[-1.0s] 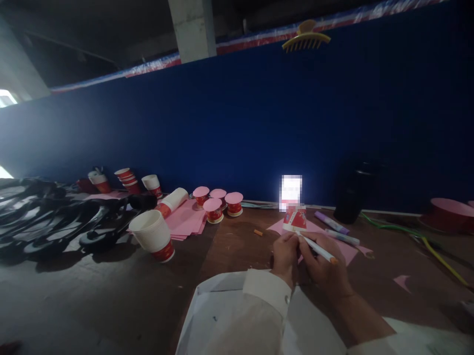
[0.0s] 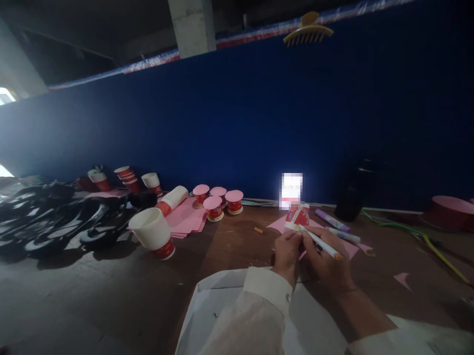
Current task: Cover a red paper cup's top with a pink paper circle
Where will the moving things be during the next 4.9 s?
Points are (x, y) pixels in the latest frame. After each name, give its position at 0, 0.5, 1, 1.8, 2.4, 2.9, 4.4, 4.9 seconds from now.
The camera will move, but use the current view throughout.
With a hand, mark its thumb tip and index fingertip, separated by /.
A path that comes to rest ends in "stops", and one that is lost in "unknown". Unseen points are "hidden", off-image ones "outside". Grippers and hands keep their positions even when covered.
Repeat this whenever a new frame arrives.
white marker with orange end: (322, 245) (322, 244) (322, 245) (325, 244) (326, 244) (326, 244) (332, 243) (330, 243)

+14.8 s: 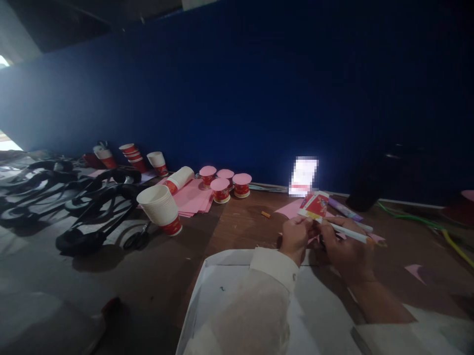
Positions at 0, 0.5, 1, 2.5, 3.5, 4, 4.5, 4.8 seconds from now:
left hand: (319, 214)/(316, 221) (319, 217)/(317, 223) (318, 220)/(317, 225) (318, 222)/(320, 227) (308, 214)/(314, 214) (308, 213)/(309, 214) (315, 213)/(313, 217) (316, 213)/(314, 217)
right hand: (324, 220)/(323, 221) (323, 220)/(321, 219) (323, 220)/(321, 220) (322, 220)/(320, 222) (327, 216)/(326, 219) (335, 216)/(334, 216) (325, 218)/(321, 216) (323, 219)/(319, 217)

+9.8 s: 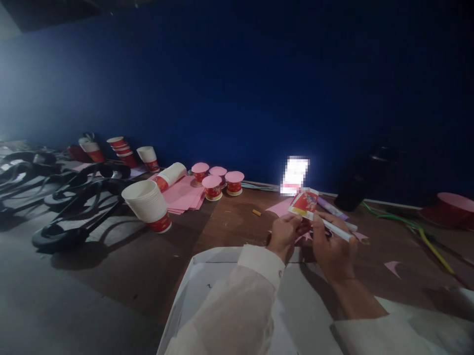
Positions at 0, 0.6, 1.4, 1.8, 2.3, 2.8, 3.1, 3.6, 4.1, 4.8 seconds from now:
red and white paper cup: (304, 204) (304, 204) (303, 203) (304, 205) (304, 205) (305, 206) (305, 205) (306, 205) (310, 206) (313, 207)
left hand: (307, 212)/(305, 217) (304, 212)/(303, 216) (301, 214)/(303, 216) (300, 216)/(304, 217) (301, 215)/(304, 217) (302, 216)/(306, 217) (303, 216)/(305, 217) (305, 214)/(306, 218) (315, 217)/(310, 224) (311, 224)/(314, 231)

